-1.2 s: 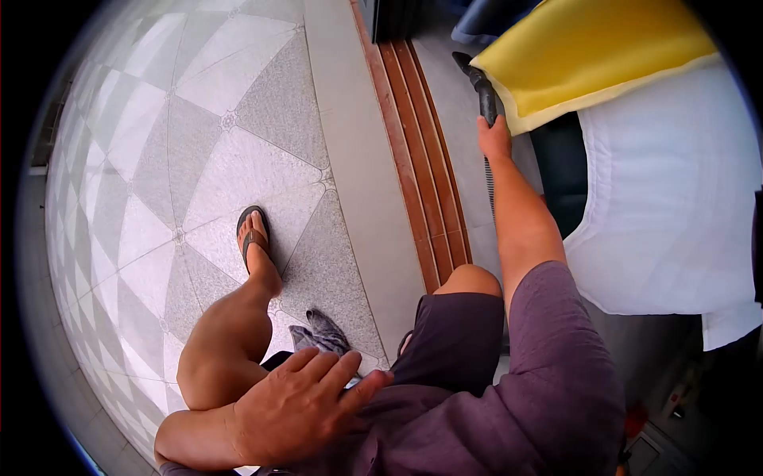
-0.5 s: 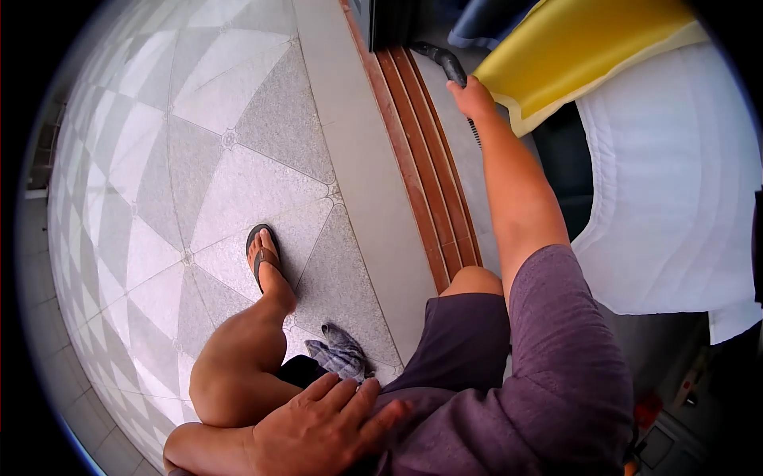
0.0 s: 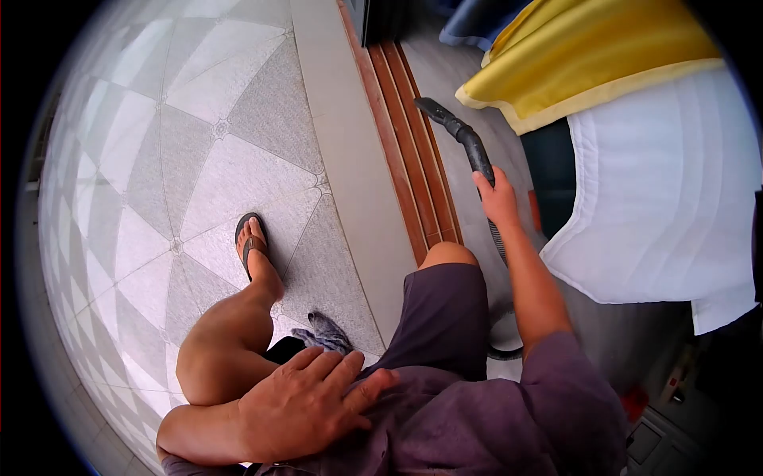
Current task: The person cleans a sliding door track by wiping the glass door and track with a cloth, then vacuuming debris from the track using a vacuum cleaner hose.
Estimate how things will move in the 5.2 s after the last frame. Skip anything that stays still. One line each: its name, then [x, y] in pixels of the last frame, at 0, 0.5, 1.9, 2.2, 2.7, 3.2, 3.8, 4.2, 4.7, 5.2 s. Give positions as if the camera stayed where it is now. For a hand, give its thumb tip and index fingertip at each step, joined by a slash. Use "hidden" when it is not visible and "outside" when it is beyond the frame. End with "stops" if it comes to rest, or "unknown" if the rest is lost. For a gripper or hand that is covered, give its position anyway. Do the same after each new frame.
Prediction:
black vacuum hose with nozzle: [476, 151] [416, 71] [412, 68] [404, 69] [396, 76] [427, 143] [447, 181] [485, 238] [457, 176] [497, 258]
left hand: [366, 423]/[388, 371] [365, 422]/[390, 387] [353, 418]/[374, 398] [345, 426]/[370, 399] [354, 424]/[375, 403] [357, 441]/[379, 407] [353, 444]/[376, 405] [358, 442]/[380, 399] [359, 445]/[381, 396] [360, 439]/[392, 395]
right hand: [475, 172]/[483, 169] [412, 85]/[432, 88] [410, 85]/[429, 83] [402, 87]/[421, 84] [396, 93]/[416, 89] [428, 163]/[448, 153] [450, 204]/[469, 196] [493, 265]/[507, 241] [464, 202]/[478, 181] [506, 283]/[517, 257]

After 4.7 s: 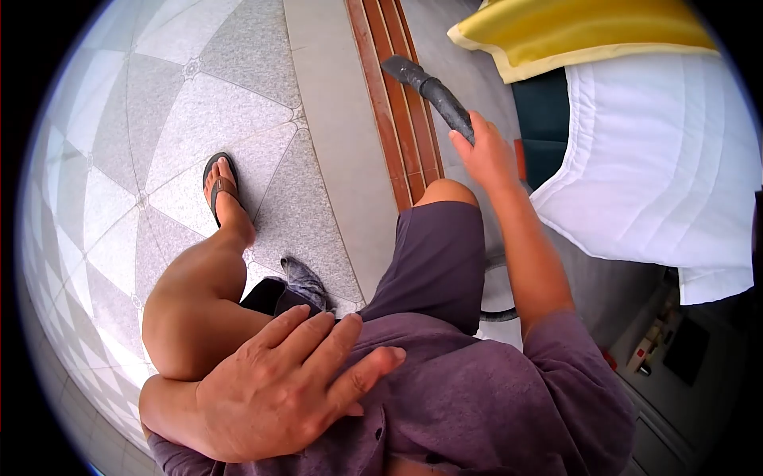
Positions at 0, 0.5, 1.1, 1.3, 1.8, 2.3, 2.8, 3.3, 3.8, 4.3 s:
black vacuum hose with nozzle: [451, 109] [489, 198] [490, 207] [490, 207] [468, 114] [477, 151] [416, 3] [400, 39] [505, 213] [492, 325]
left hand: [355, 409]/[380, 347] [357, 403]/[394, 345] [367, 407]/[394, 338] [367, 403]/[395, 334] [366, 409]/[388, 340] [364, 408]/[384, 342] [347, 402]/[364, 338] [366, 411]/[396, 352] [436, 335]/[425, 208] unknown
right hand: [456, 136]/[472, 117] [497, 225]/[509, 199] [494, 232]/[508, 209] [493, 230]/[508, 208] [469, 136]/[487, 124] [476, 171]/[493, 153] [413, 20]/[430, 24] [405, 65]/[423, 59] [461, 187]/[496, 162] [471, 349]/[464, 303]

